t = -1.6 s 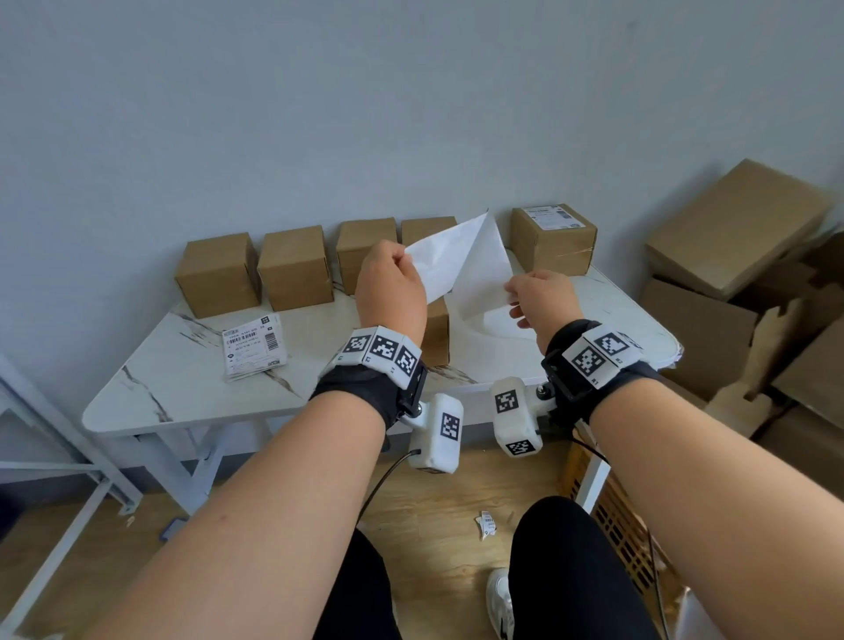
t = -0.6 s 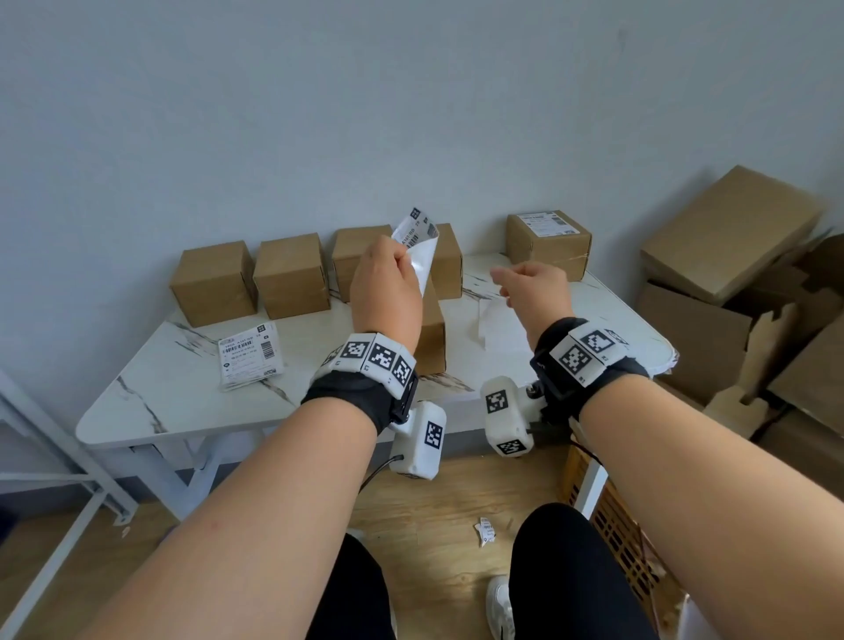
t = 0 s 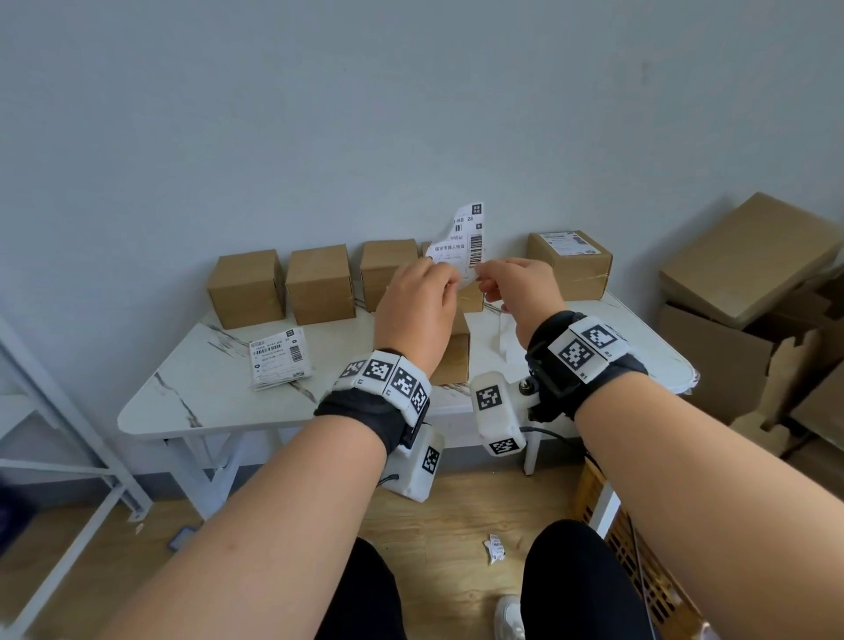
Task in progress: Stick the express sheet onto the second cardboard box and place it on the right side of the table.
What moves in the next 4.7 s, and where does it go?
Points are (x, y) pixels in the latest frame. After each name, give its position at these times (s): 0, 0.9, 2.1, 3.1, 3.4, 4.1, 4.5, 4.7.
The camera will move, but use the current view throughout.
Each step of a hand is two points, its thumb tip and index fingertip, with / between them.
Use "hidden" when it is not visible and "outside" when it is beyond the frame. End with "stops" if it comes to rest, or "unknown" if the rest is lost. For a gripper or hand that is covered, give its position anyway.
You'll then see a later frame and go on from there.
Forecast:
printed express label: (460, 243) (421, 274) (426, 294) (424, 299) (422, 301) (424, 306) stops
left hand: (454, 279)/(451, 283) (403, 302)/(404, 295) (413, 320)/(413, 320) (393, 317)/(407, 316) (397, 324)/(419, 307) (404, 300)/(421, 302) (405, 291)/(409, 280) (406, 293)/(407, 279)
right hand: (482, 268)/(479, 277) (445, 309)/(443, 295) (446, 321)/(455, 299) (449, 321)/(452, 286) (447, 316)/(428, 310) (437, 291)/(422, 286) (435, 289)/(422, 285) (434, 288)/(417, 281)

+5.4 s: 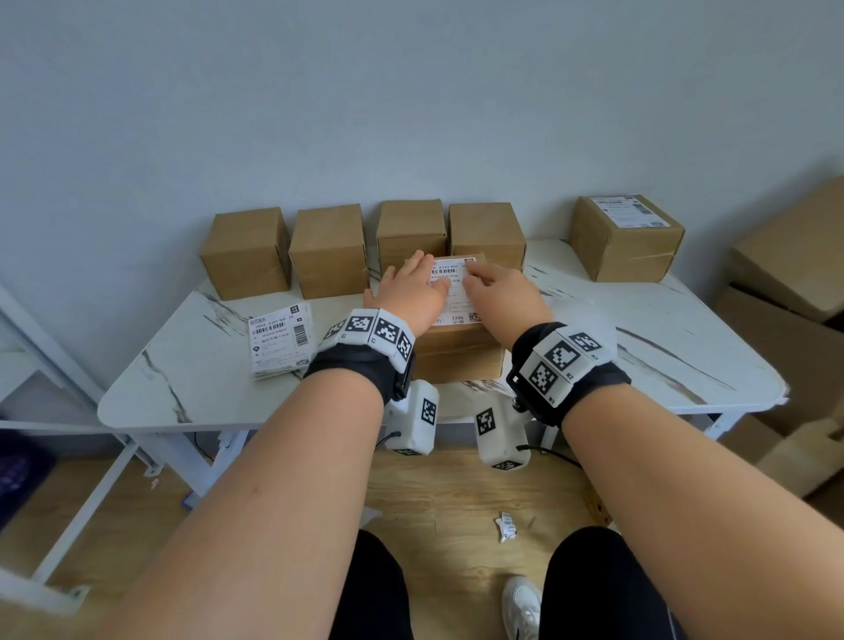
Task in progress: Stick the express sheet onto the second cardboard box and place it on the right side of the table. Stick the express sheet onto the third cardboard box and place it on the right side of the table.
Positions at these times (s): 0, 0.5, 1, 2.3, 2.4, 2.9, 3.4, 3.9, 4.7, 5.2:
small brown cardboard box: (456, 329) (456, 329) (455, 324) (526, 222) (555, 205) (568, 210) (554, 237) stops
small brown cardboard box: (487, 236) (487, 236) (487, 236) (487, 236) (487, 236) (487, 236) (487, 236) (487, 236) (493, 249) (471, 291)
printed express label: (454, 290) (455, 288) (451, 289) (531, 196) (560, 180) (573, 188) (556, 213) stops
left hand: (443, 277)/(431, 253) (435, 273)/(422, 252) (449, 301)/(413, 271) (505, 220)/(486, 216) (531, 205)/(520, 202) (545, 207)/(535, 226) (527, 224)/(520, 230) (492, 248)/(484, 223) (467, 251)/(448, 235) (442, 278)/(440, 284)
right hand: (471, 273)/(463, 259) (473, 297)/(470, 290) (475, 296)/(471, 286) (567, 228)/(573, 219) (593, 221)/(594, 211) (599, 224)/(609, 206) (591, 239)/(603, 225) (551, 220)/(544, 222) (523, 256)/(528, 249) (491, 267)/(509, 278)

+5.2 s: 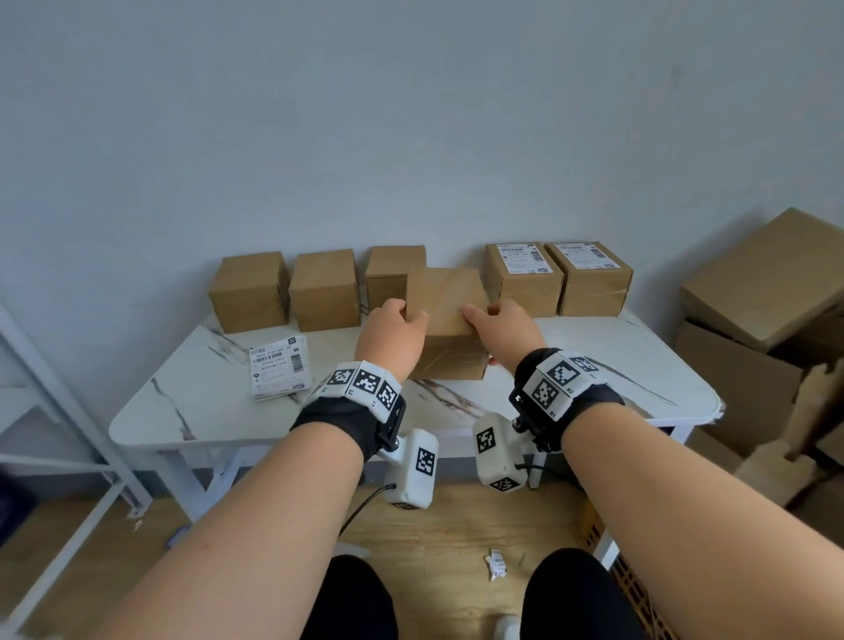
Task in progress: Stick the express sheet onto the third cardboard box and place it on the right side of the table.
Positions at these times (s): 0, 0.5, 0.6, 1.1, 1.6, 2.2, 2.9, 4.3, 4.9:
small brown cardboard box: (447, 321) (428, 348) stops
printed express label: (280, 366) (280, 366) (280, 366) (280, 366) (278, 366) (282, 356) (277, 327) (438, 319) (437, 319)
left hand: (422, 309)/(421, 315) (364, 328)/(368, 325) (345, 326)/(352, 322) (239, 375)/(259, 361) (256, 392)/(267, 385) (255, 388)/(257, 371) (263, 361)/(256, 341) (436, 330)/(449, 331) (449, 339)/(451, 336)
right hand: (463, 300)/(481, 311) (436, 318)/(450, 317) (430, 305)/(437, 291) (317, 338)/(311, 323) (307, 378)/(317, 387) (313, 373)/(305, 373) (321, 336)/(307, 354) (463, 349)/(466, 357) (472, 358)/(471, 363)

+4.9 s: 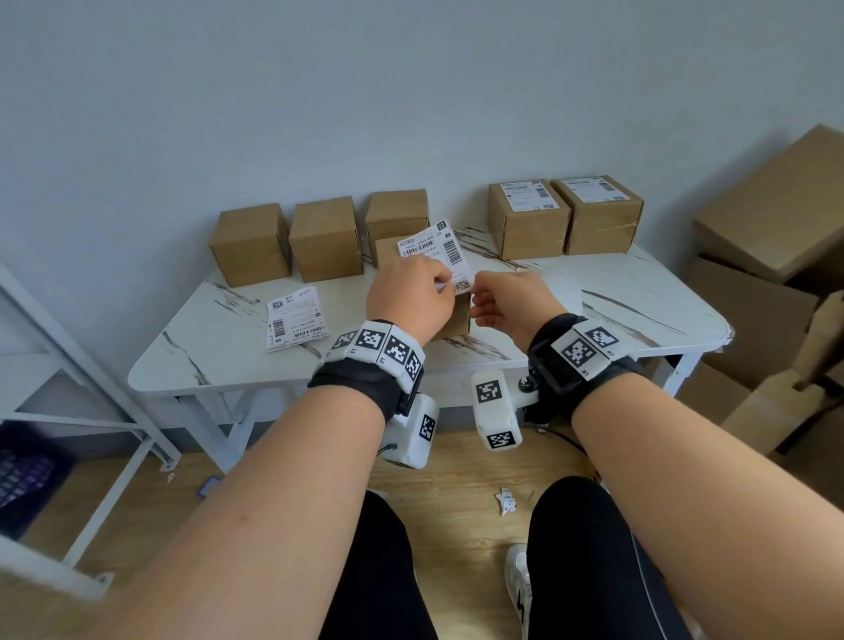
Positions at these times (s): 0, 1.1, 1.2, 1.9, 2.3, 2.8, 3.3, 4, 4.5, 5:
printed express label: (438, 256) (438, 258) (438, 258) (436, 253) (435, 254) (459, 238) (487, 219) (490, 214) (510, 209) (485, 178)
translucent white backing paper: hidden hidden hidden (461, 278) (461, 272) (472, 259) (532, 250) (553, 284) (534, 280) (534, 280)
left hand: (450, 274)/(453, 272) (456, 277)/(449, 277) (462, 278)/(446, 284) (441, 268)/(443, 280) (437, 261)/(441, 271) (427, 230)/(431, 237) (438, 211)/(438, 215) (440, 207)/(439, 213) (471, 203)/(467, 211) (439, 241)/(450, 227)
right hand: (474, 292)/(473, 297) (480, 299)/(476, 291) (478, 300)/(477, 292) (479, 298)/(474, 290) (473, 268)/(471, 283) (491, 267)/(488, 270) (557, 273)/(548, 278) (576, 286)/(581, 292) (511, 175)/(506, 214) (495, 221)/(485, 214)

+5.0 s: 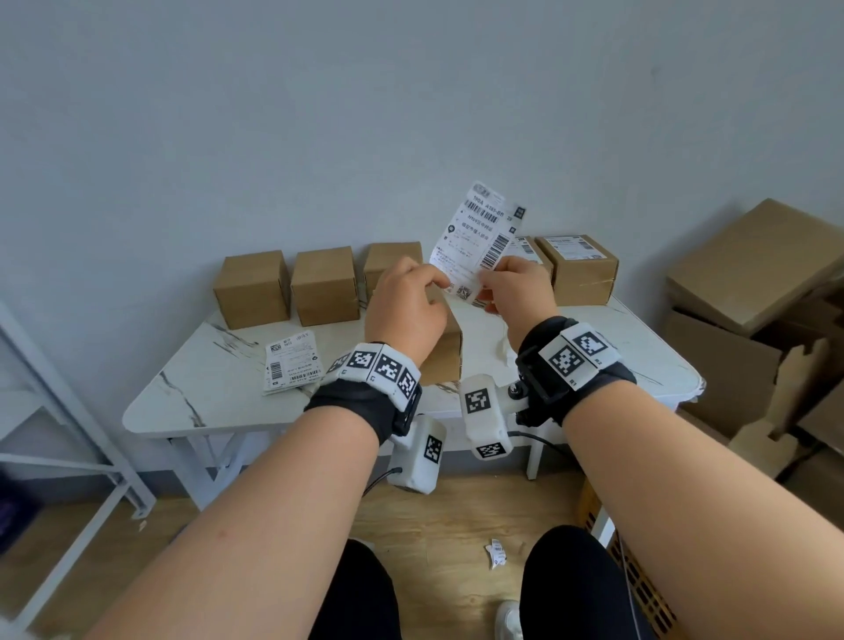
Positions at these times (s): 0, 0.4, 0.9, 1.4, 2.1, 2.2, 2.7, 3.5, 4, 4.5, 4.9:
printed express label: (476, 241) (450, 252) (426, 263) (413, 281) (413, 294) (413, 293) (412, 296) (410, 304) stops
left hand: (434, 295)/(444, 283) (422, 260)/(409, 296) (400, 295)/(399, 316) (404, 300)/(399, 324) (408, 318)/(398, 346) (406, 319)/(395, 348) (406, 319)/(390, 330) (389, 319)/(395, 319) (403, 317)/(396, 324) (402, 320)/(414, 314) (407, 326)/(401, 304)
right hand: (485, 279)/(476, 273) (467, 289)/(457, 282) (455, 293)/(456, 267) (432, 301)/(447, 285) (435, 316)/(446, 289) (434, 315)/(445, 289) (435, 319)/(442, 295) (418, 324)/(455, 296) (425, 325)/(445, 291) (439, 318)/(416, 312) (429, 303)/(408, 299)

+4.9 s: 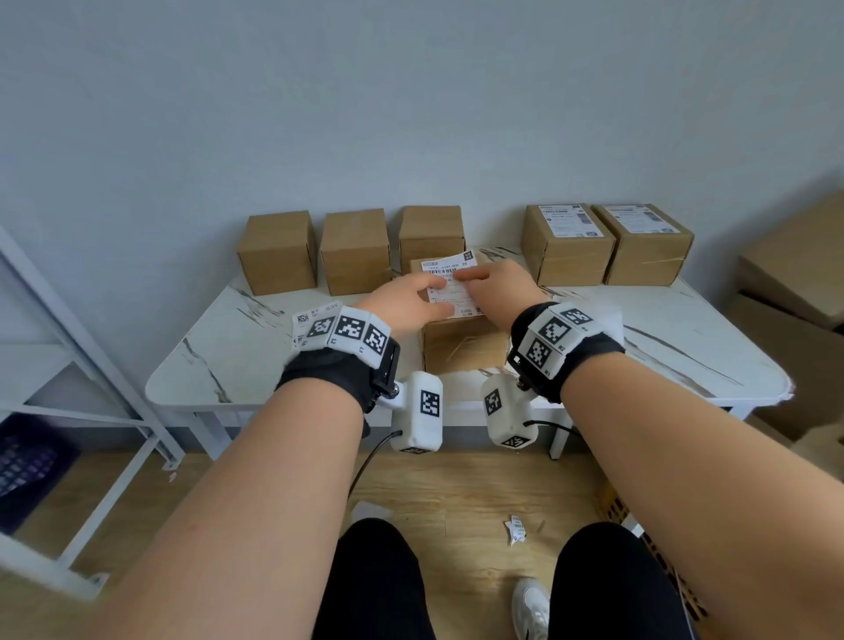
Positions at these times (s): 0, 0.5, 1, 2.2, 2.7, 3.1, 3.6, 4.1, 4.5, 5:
small brown cardboard box: (463, 323) (463, 323) (463, 323) (463, 323) (451, 320) (449, 318) (502, 236) (505, 227) (500, 243) (493, 239)
printed express label: (451, 285) (456, 288) (458, 286) (453, 284) (446, 287) (444, 291) (505, 217) (505, 207) (500, 222) (490, 218)
left hand: (452, 304)/(443, 278) (451, 289)/(444, 275) (446, 269)/(435, 256) (434, 271)/(419, 252) (431, 289)/(415, 269) (432, 301)/(397, 279) (478, 232)/(458, 210) (475, 224)/(469, 225) (464, 232)/(475, 227) (419, 251)/(424, 216)
right hand: (476, 278)/(451, 272) (469, 265)/(443, 266) (472, 266)/(447, 258) (469, 288)/(463, 277) (464, 293)/(462, 275) (463, 304)/(471, 270) (511, 250)/(538, 224) (521, 244)/(524, 221) (519, 250)/(519, 238) (504, 219)/(498, 216)

